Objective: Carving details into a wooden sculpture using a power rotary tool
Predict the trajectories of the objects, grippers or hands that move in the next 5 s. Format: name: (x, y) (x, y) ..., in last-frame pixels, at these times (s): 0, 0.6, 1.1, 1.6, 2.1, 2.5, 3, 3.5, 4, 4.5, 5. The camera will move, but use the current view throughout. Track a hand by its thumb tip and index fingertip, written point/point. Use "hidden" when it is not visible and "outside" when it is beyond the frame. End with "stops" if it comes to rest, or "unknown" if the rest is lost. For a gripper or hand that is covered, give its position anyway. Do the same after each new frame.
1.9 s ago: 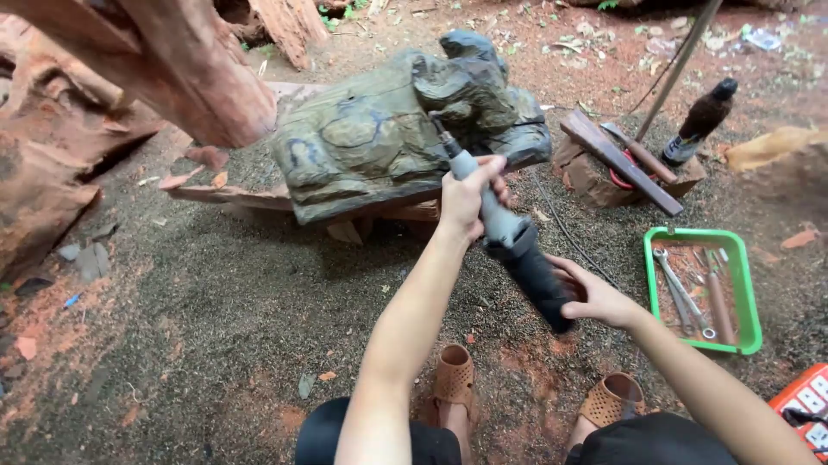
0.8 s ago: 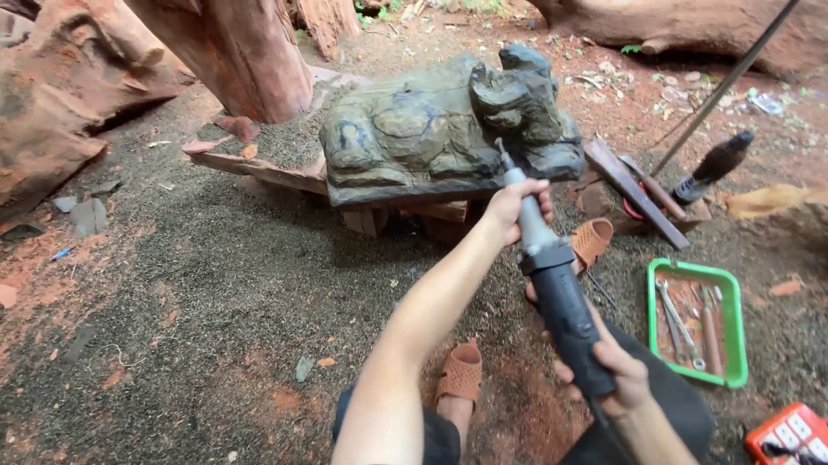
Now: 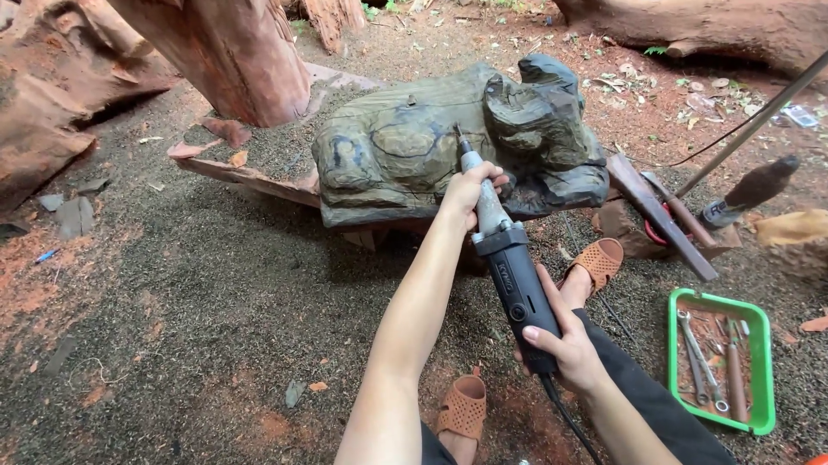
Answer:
black and grey rotary grinder: (502, 247) (506, 257) (508, 266) (506, 267) (508, 270) (508, 273) (508, 274) (509, 277) (513, 281) (525, 261) (522, 252)
left hand: (493, 170)/(497, 171) (492, 185)/(499, 188) (495, 196)/(497, 198) (491, 198)/(496, 198) (492, 201)/(491, 207) (492, 206)/(498, 200) (494, 209)/(500, 203) (497, 211)/(503, 201) (500, 212)/(508, 208) (523, 191)/(519, 194) (523, 186)/(518, 191)
right hand: (526, 335)/(539, 264) (532, 346)/(538, 276) (537, 351)/(541, 289) (536, 354)/(540, 290) (537, 355)/(542, 292) (536, 358)/(542, 292) (535, 361)/(541, 298) (537, 361)/(543, 299) (541, 366)/(545, 303) (533, 332)/(552, 277) (535, 324)/(551, 270)

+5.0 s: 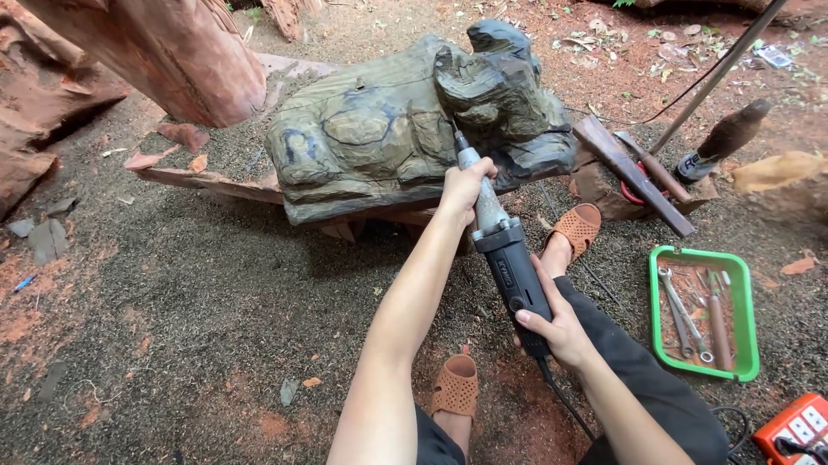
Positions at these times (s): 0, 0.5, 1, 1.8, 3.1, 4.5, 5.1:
black and grey rotary grinder: (501, 240) (501, 241) (503, 242) (499, 245) (498, 237) (504, 241) (529, 232)
left hand: (495, 171)/(492, 176) (501, 175)/(490, 178) (503, 177)/(492, 180) (491, 175)/(489, 177) (496, 170)/(493, 175) (502, 176)/(493, 176) (514, 164)/(506, 171)
right hand: (518, 314)/(531, 255) (520, 314)/(532, 259) (526, 317)/(535, 263) (516, 317)/(533, 260) (511, 311)/(529, 254) (521, 313)/(534, 258) (560, 301)/(565, 243)

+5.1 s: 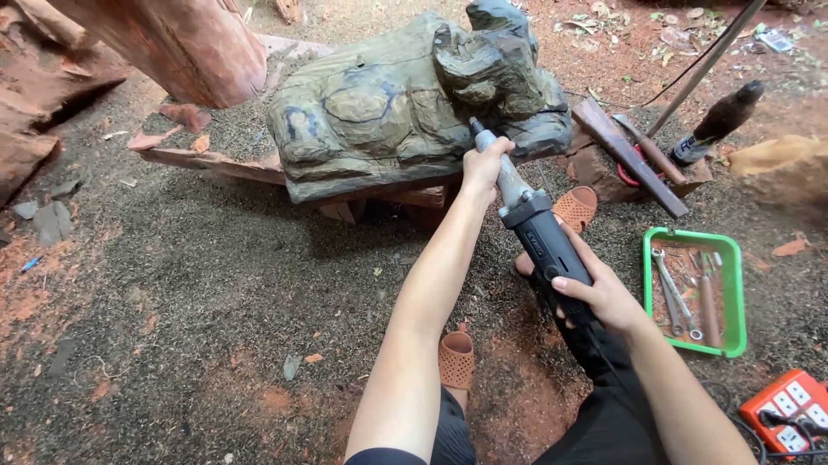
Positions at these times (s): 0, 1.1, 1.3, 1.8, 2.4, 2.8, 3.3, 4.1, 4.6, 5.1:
black and grey rotary grinder: (528, 212) (530, 214) (530, 214) (531, 215) (530, 215) (529, 214) (528, 218) (523, 220) (519, 220) (517, 226)
left hand: (515, 145)/(507, 152) (516, 150)/(509, 144) (516, 150)/(508, 148) (516, 149)/(509, 142) (515, 150)/(509, 141) (512, 152)/(507, 138) (510, 153)/(504, 137) (504, 154)/(497, 137) (502, 154)/(495, 139) (510, 160)/(502, 146)
right hand: (556, 278)/(563, 222) (558, 279)/(565, 223) (558, 280)/(565, 224) (560, 281)/(567, 223) (555, 283)/(563, 223) (555, 288)/(563, 228) (550, 286)/(559, 228) (547, 292)/(558, 235) (541, 292)/(554, 234) (531, 298)/(551, 243)

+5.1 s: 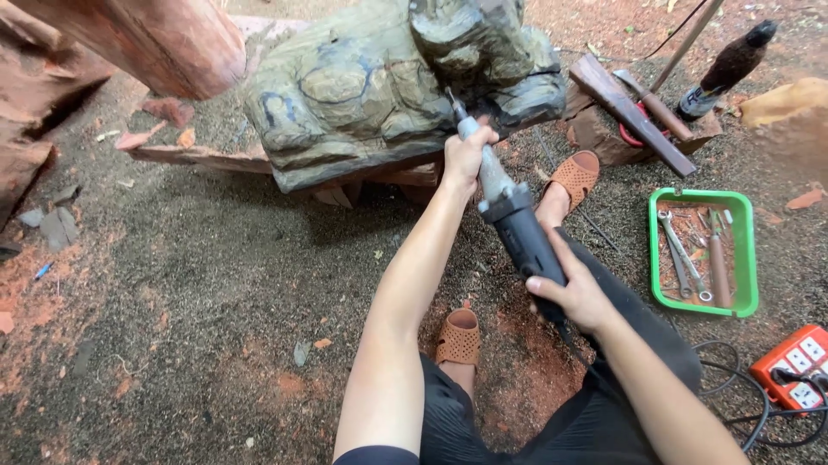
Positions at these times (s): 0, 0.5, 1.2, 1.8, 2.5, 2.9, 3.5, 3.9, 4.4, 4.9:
black and grey rotary grinder: (507, 207) (527, 198) (522, 199) (521, 199) (522, 204) (522, 202) (519, 198) stops
left hand: (496, 136)/(488, 121) (507, 126)/(507, 114) (504, 128)/(505, 114) (503, 127)/(509, 117) (512, 131)/(515, 125) (507, 131)/(515, 128) (504, 126)/(514, 113) (504, 124)/(515, 116) (504, 122)/(515, 115) (500, 121)/(510, 110)
right hand: (524, 281)/(543, 221) (537, 277)/(556, 228) (540, 279)/(551, 239) (535, 279)/(549, 242) (532, 286)/(552, 242) (538, 287)/(551, 238) (533, 285)/(546, 235) (535, 286)/(547, 237) (534, 284)/(546, 234) (532, 282)/(543, 229)

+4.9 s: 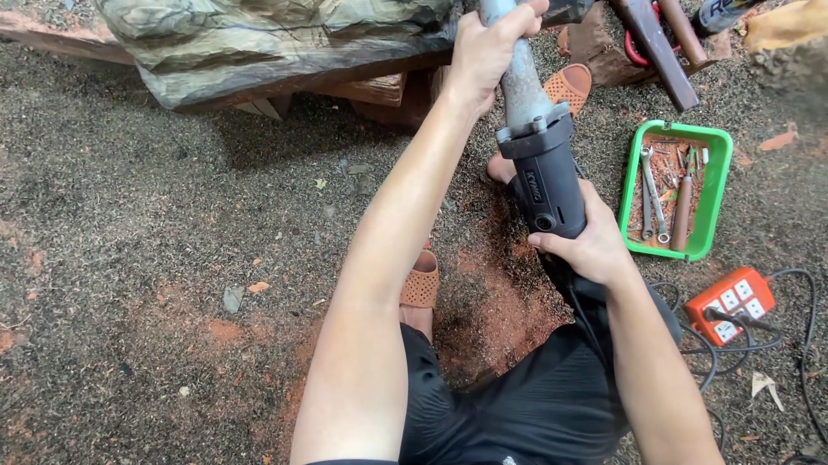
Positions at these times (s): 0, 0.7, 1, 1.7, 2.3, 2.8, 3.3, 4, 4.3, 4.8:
left hand: (530, 24)/(543, 8) (546, 32)/(543, 3) (529, 26)/(528, 19) (530, 30)/outside (532, 31)/outside (533, 35)/outside (527, 21)/outside (538, 20)/(530, 17) (537, 20)/(529, 4) (538, 20)/(529, 10)
right hand: (538, 244)/(556, 179) (527, 248)/(546, 195) (532, 241)/(553, 178) (532, 239)/(554, 179) (532, 241)/(551, 182) (530, 241)/(548, 184) (534, 238)/(557, 173) (532, 241)/(551, 180) stops

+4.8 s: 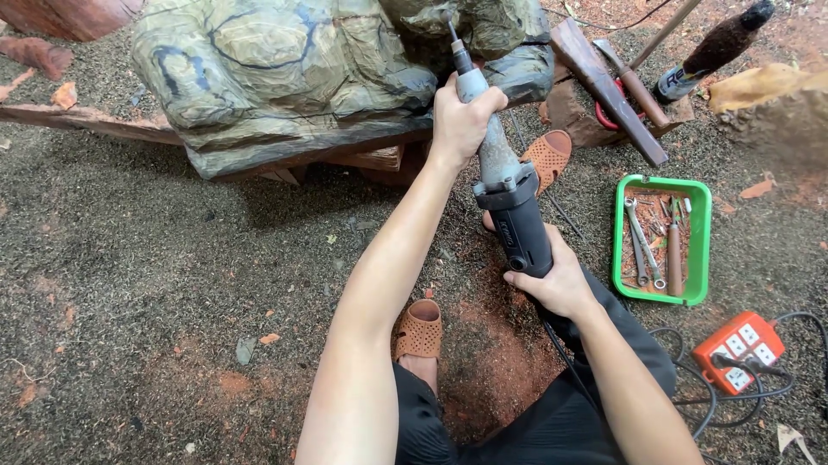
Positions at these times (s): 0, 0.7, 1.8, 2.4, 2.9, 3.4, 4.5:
black and grey rotary grinder: (507, 187) (506, 187) (504, 190) (506, 194) (505, 191) (504, 194) (617, 211)
greenish carved wooden buffalo sculpture: (347, 61) (347, 61) (347, 61) (347, 61) (347, 61) (347, 61) (364, 57)
left hand: (497, 95)/(490, 87) (497, 94)/(488, 90) (498, 104)/(489, 105) (506, 111)/(492, 101) (501, 109)/(489, 86) (503, 115)/(489, 84) (338, 171)/(263, 156)
right hand: (514, 281)/(525, 224) (512, 280)/(524, 226) (501, 275)/(525, 223) (505, 277)/(527, 229) (500, 277)/(523, 228) (500, 282)/(522, 233) (580, 330)/(571, 261)

